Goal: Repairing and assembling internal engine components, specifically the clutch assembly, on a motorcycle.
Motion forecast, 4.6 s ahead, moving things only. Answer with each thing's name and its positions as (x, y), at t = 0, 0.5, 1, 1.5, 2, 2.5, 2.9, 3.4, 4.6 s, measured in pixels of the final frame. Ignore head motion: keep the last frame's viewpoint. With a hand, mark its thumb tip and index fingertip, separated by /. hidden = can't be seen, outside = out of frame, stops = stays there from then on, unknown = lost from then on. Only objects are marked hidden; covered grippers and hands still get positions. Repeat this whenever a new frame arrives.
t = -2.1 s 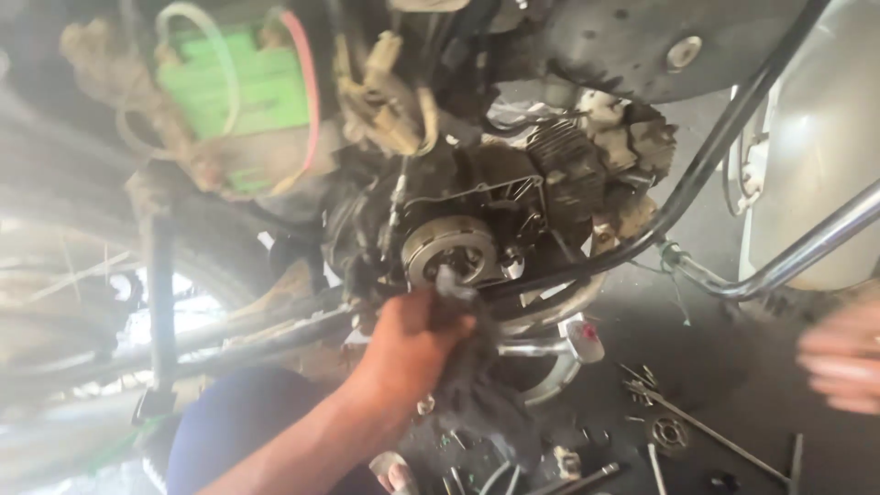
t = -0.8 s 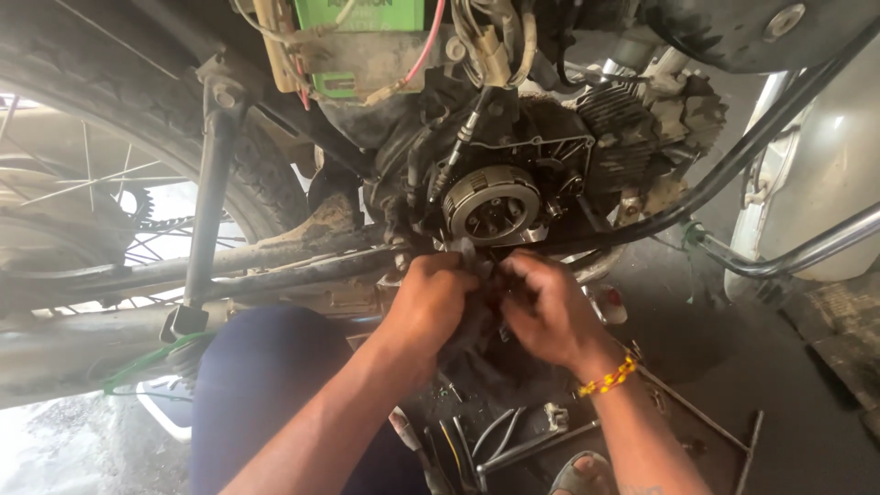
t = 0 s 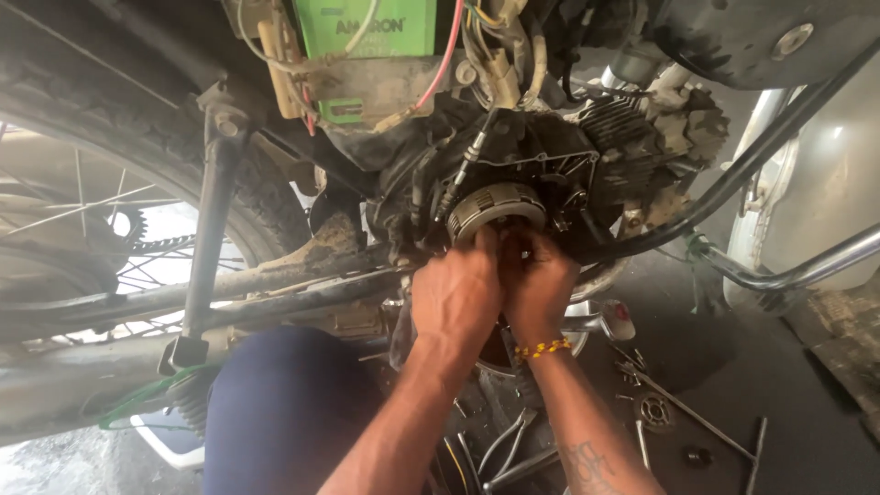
grey cloth rag: hidden hidden hidden hidden (508, 347) (496, 352) (447, 339) (393, 324) (394, 328)
small dark clutch nut: hidden hidden hidden hidden (516, 275) (520, 288) (504, 245) (497, 239) (503, 232)
left hand: (479, 260)/(475, 234) (484, 258)/(479, 274) (489, 274)/(486, 268) (533, 309)/(542, 269) (498, 259)/(517, 253) (495, 263)/(512, 271) (471, 324)/(467, 322) (475, 319)/(469, 307) (483, 324)/(476, 320)
right hand: (507, 237)/(509, 231) (511, 248)/(511, 222) (564, 255)/(528, 247) (642, 297)/(570, 226) (528, 292)/(536, 256) (522, 305)/(530, 272) (499, 266)/(513, 243) (484, 243)/(502, 228) (490, 231)/(501, 241)

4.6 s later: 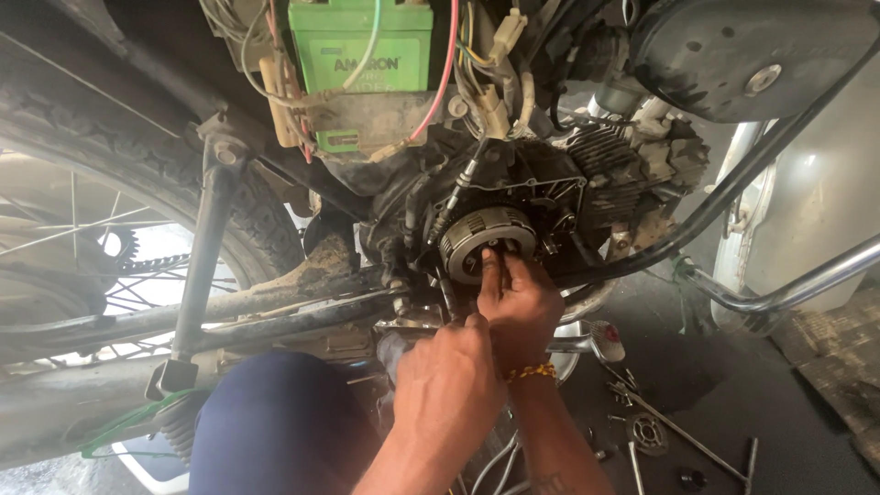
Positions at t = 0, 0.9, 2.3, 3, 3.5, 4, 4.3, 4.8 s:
grey cloth rag: (392, 351) (390, 354) (390, 359) (392, 364) (393, 363) (388, 359) (382, 358) (359, 237)
left hand: (480, 346)/(473, 341) (485, 352)/(477, 345) (490, 354)/(479, 347) (489, 354)/(481, 348) (492, 357)/(481, 348) (492, 340)/(476, 341) (481, 336)/(467, 338) (453, 254)/(443, 262)
right hand: (486, 254)/(497, 263) (488, 255)/(498, 277) (490, 250)/(501, 267) (493, 253)/(507, 262) (486, 249)/(504, 256) (485, 249)/(505, 244) (488, 249)/(505, 244) (482, 264)/(501, 257)

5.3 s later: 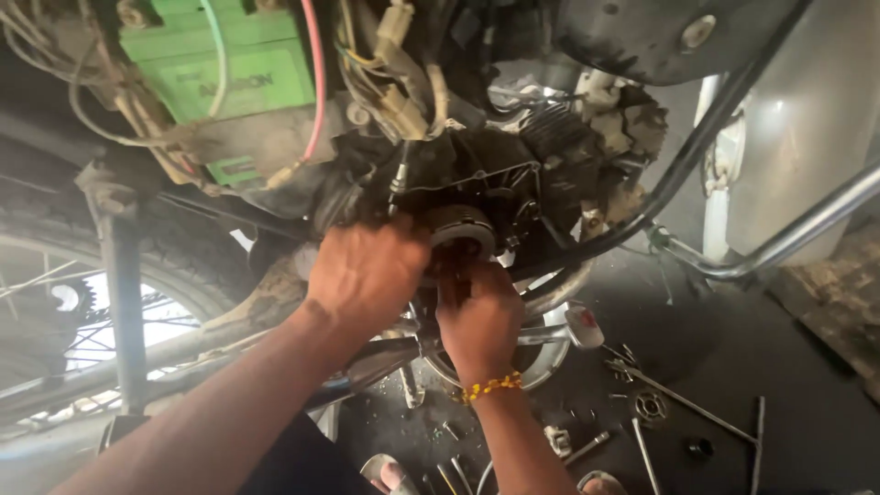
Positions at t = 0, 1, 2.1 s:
right hand: (446, 263)/(455, 268) (436, 255)/(453, 260) (431, 267)/(450, 249)

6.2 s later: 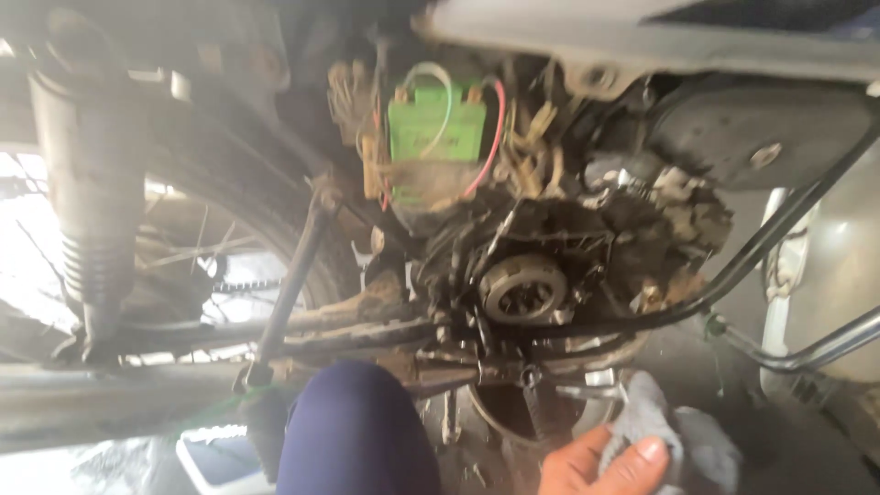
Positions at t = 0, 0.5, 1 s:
grey cloth rag: (671, 440) (475, 360) (538, 338)
left hand: (652, 450)/(658, 427) (466, 312)/(472, 314) (664, 346)/(667, 289)

